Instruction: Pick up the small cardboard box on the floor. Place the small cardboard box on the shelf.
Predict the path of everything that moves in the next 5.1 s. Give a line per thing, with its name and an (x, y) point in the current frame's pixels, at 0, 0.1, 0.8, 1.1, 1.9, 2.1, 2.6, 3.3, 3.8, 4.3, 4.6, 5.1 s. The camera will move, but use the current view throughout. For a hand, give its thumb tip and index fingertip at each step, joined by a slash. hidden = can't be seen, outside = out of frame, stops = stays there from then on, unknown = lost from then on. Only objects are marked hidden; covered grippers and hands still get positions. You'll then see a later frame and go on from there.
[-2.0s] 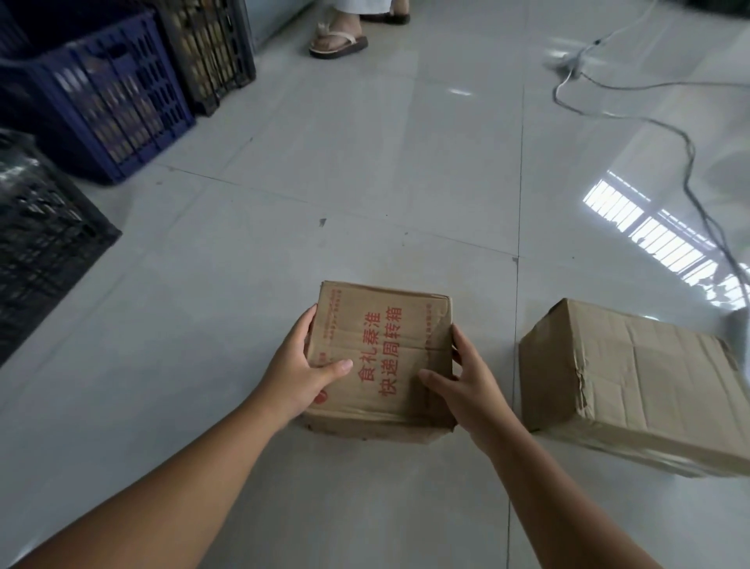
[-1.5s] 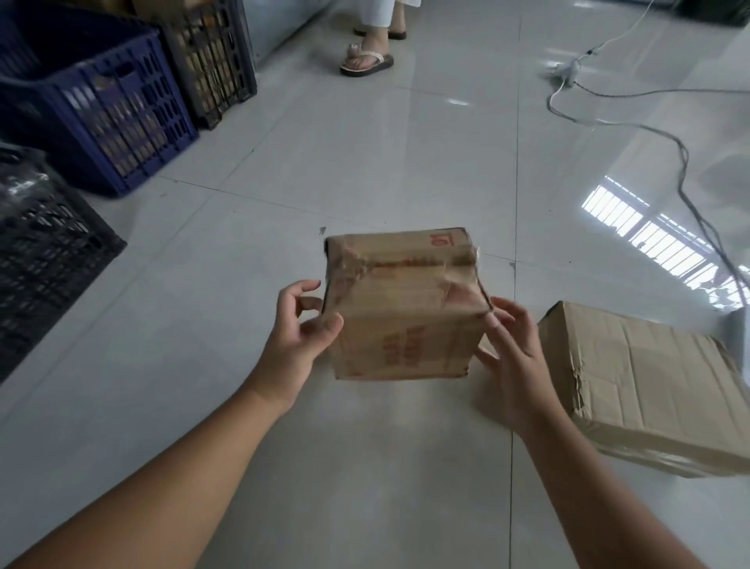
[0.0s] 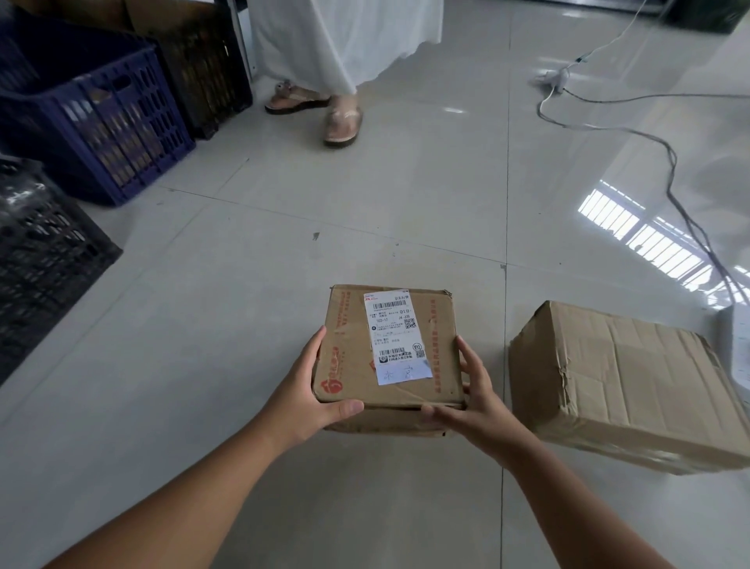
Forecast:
small cardboard box with red print: (388, 357) (388, 357) (388, 355) (389, 354) (419, 257) (479, 82) hidden hidden hidden hidden hidden hidden
left hand: (362, 408)/(326, 324) (361, 409)/(325, 323) (364, 416)/(328, 321) (365, 414)/(328, 319) (376, 342)/(314, 220) (410, 214)/(301, 57) unknown

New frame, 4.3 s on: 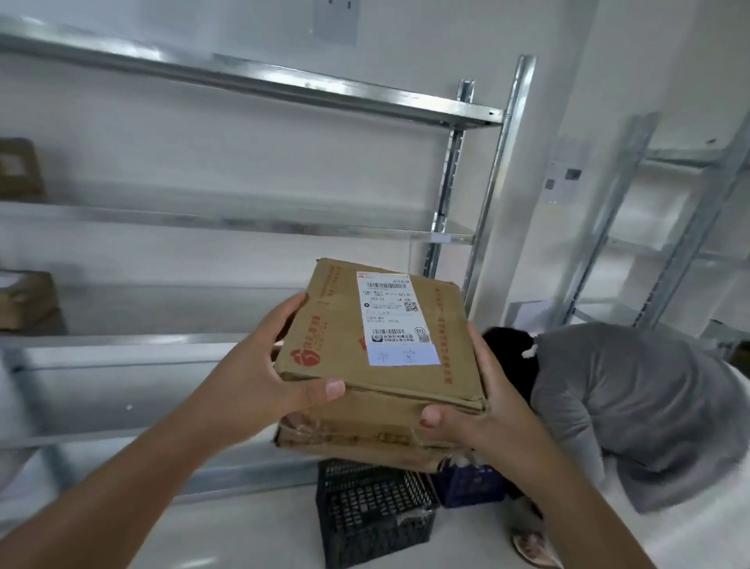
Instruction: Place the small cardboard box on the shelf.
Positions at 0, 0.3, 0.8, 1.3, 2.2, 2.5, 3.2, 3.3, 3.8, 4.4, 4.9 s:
small cardboard box with red print: (379, 361) (351, 322) (333, 239) (377, 222) (412, 203) (413, 199) (434, 200) (434, 201) (425, 204) stops
left hand: (342, 401)/(310, 284) (310, 345)/(279, 250) (292, 220)/(288, 187) (352, 195)/(341, 173) (400, 179)/(383, 162) (400, 178)/(385, 161) (428, 185)/(416, 170) (427, 186)/(415, 172) (420, 194)/(404, 177) stops
right hand: (414, 414)/(455, 311) (387, 356)/(429, 269) (362, 233)/(388, 195) (410, 217)/(414, 197) (433, 194)/(445, 175) (433, 194)/(444, 174) (451, 195)/(458, 180) (449, 197)/(456, 181) (438, 204)/(445, 183) (437, 206)/(445, 185) (438, 203)/(449, 180)

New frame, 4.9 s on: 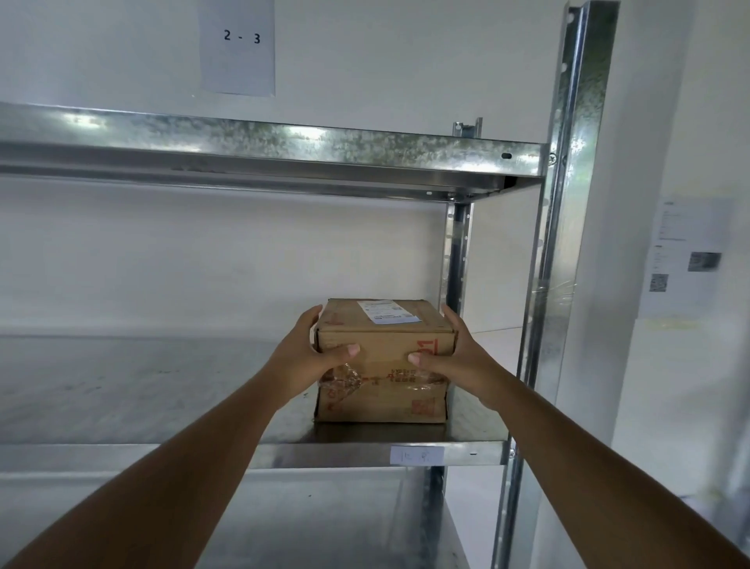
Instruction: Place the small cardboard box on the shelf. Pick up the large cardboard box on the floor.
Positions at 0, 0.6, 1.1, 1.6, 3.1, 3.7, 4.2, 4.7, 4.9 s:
left hand: (357, 348)/(326, 305) (303, 365)/(270, 282) outside unknown
right hand: (407, 363)/(437, 304) (366, 359)/(400, 258) (116, 519)/(220, 293) unknown

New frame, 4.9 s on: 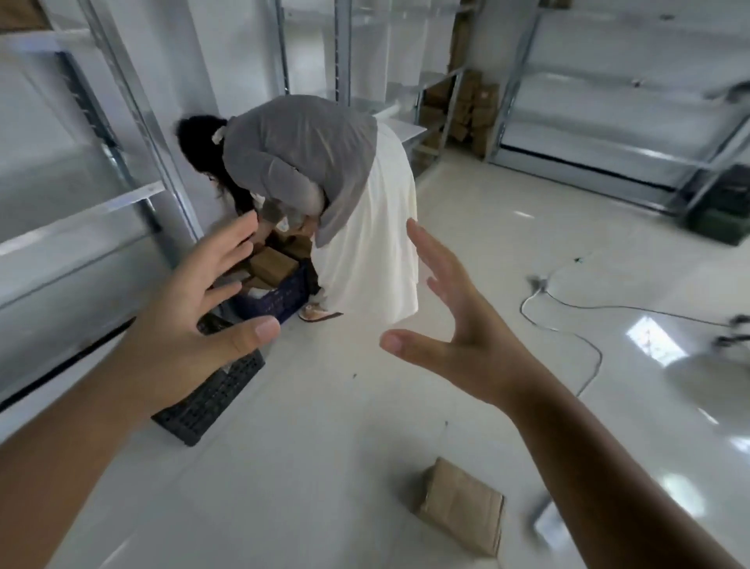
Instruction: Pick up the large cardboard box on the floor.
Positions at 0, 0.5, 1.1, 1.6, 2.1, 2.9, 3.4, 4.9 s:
large plain cardboard box: (462, 506) (462, 506) (462, 506) (462, 506) (462, 506) (455, 506) (457, 487) (447, 498)
left hand: (271, 323)/(256, 217) (437, 385)/(422, 298) (433, 392)/(433, 339) (425, 453)/(428, 411) (433, 482)/(436, 449) (435, 501)/(435, 464) (433, 489)/(436, 460) (426, 506)/(425, 460)
right hand: (379, 332)/(409, 214) (509, 407)/(531, 325) (498, 434)/(526, 386) (479, 488)/(504, 457) (479, 511)/(503, 496) (476, 523)/(501, 506) (489, 515)/(502, 501) (461, 541)/(493, 513)

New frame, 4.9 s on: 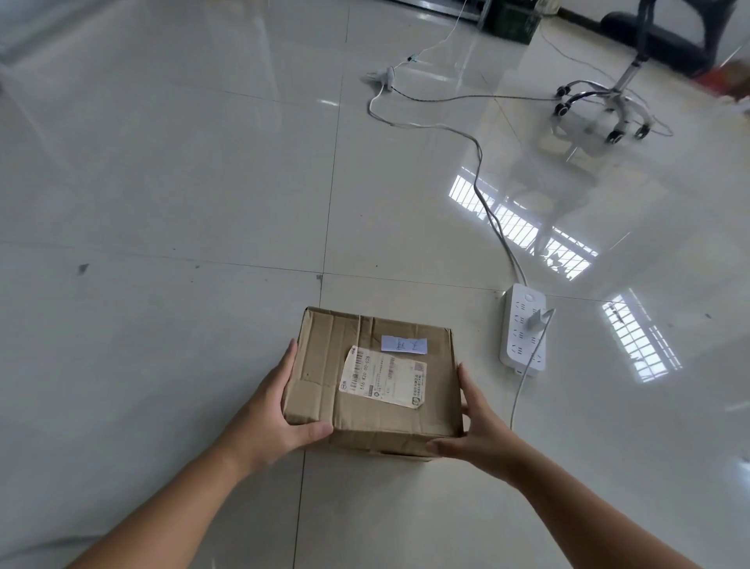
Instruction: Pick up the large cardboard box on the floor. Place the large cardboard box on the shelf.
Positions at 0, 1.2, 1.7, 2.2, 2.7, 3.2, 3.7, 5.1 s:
large plain cardboard box: (374, 381) (375, 379) (382, 354) (417, 18) hidden hidden hidden hidden
left hand: (332, 429)/(294, 336) (334, 432)/(305, 332) (344, 417)/(304, 305) (305, 51)/outside unknown
right hand: (426, 450)/(458, 364) (425, 452)/(455, 362) (436, 424)/(463, 336) (599, 192)/(572, 83) unknown

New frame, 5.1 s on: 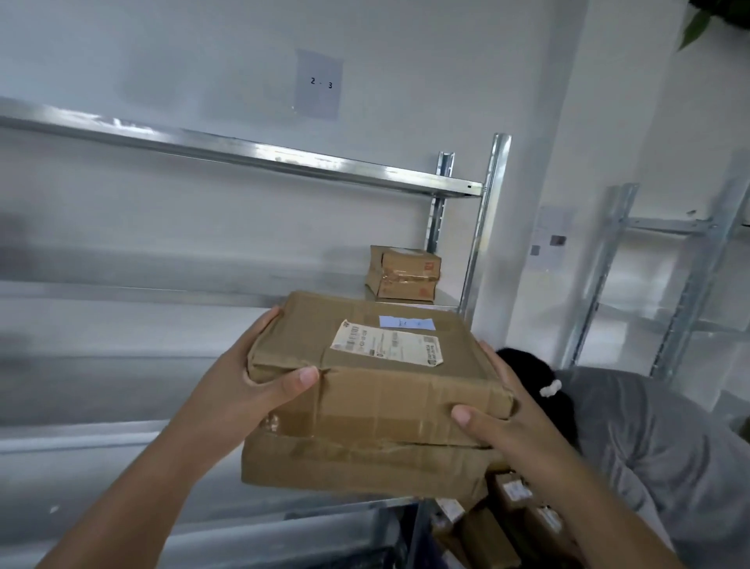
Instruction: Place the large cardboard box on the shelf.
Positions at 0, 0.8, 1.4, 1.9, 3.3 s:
large plain cardboard box: (376, 393) (481, 381) (444, 377) (407, 377) (385, 353)
left hand: (318, 377)/(296, 307) (444, 360)/(393, 316) (413, 363)/(381, 323) (385, 370)/(356, 335) (373, 351)/(367, 331)
right hand: (455, 427)/(476, 334) (547, 388)/(528, 319) (491, 382)/(492, 330) (446, 388)/(454, 345) (407, 369)/(410, 344)

